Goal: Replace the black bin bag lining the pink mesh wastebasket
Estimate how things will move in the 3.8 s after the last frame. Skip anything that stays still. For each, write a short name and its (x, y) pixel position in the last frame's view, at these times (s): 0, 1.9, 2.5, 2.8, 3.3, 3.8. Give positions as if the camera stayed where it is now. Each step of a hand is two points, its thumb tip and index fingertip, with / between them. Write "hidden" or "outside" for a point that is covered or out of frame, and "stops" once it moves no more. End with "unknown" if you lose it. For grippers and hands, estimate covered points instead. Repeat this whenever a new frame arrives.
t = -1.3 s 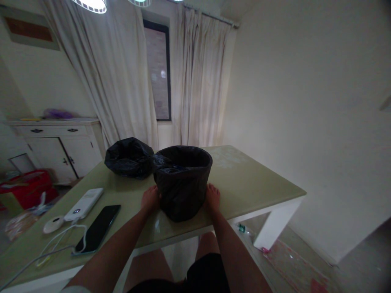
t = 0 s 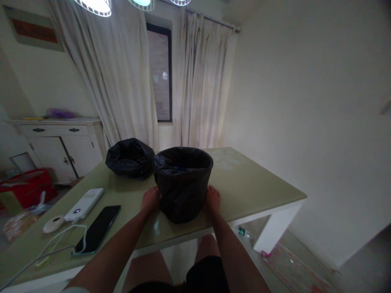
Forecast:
filled black bin bag: (183, 182) (182, 184) (181, 180) (181, 180) (186, 163) (192, 155)
pink mesh wastebasket: hidden (183, 217) (175, 221) (174, 220) (185, 201) (185, 201)
left hand: (159, 194)/(161, 192) (163, 217)/(166, 198) (161, 188)/(163, 194) (158, 190)/(159, 205) (176, 178)/(178, 182) (163, 142)/(156, 126)
right hand: (206, 194)/(205, 187) (210, 183)/(209, 173) (214, 183)/(209, 173) (208, 167)/(205, 156) (187, 124)/(185, 120) (241, 136)/(241, 130)

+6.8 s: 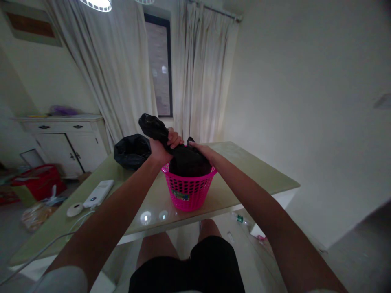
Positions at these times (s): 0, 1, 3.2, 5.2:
filled black bin bag: (186, 159) (187, 159) (179, 165) (228, 167)
left hand: (166, 121)/(168, 140) (188, 133)/(190, 142) (160, 144)/(157, 152) unknown

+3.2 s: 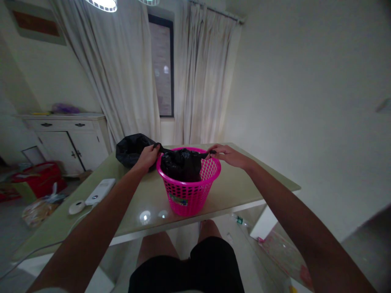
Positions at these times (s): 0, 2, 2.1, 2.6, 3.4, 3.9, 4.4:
filled black bin bag: (182, 164) (229, 167) (226, 171) stops
empty black bin bag: (134, 151) hidden (140, 151) (133, 133) (178, 131) (181, 152) hidden
right hand: (211, 156)/(208, 159) (227, 167)/(230, 159) (220, 178)/(225, 168) (222, 183)/(225, 174) stops

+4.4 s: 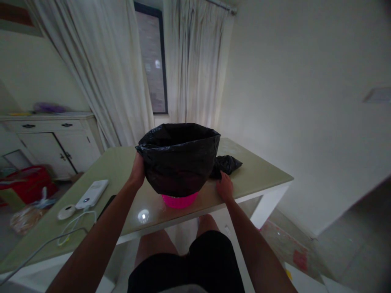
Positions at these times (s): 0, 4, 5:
right hand: (219, 180)/(220, 170) (199, 178)/(197, 178) (200, 179)/(197, 179)

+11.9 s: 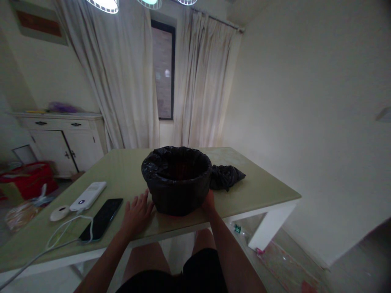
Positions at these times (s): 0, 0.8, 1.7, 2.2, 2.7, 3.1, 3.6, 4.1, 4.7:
empty black bin bag: (177, 179) (177, 179) (177, 179) (177, 179) (177, 179) (177, 179) (178, 179) (179, 177) (181, 166)
right hand: (199, 191)/(196, 190) (198, 191)/(196, 190) (197, 191)/(195, 191) (198, 191)/(197, 190) (198, 191)/(196, 191) (198, 191)/(196, 191) (214, 170)/(207, 172) (207, 159)/(208, 159) (176, 127)/(175, 129)

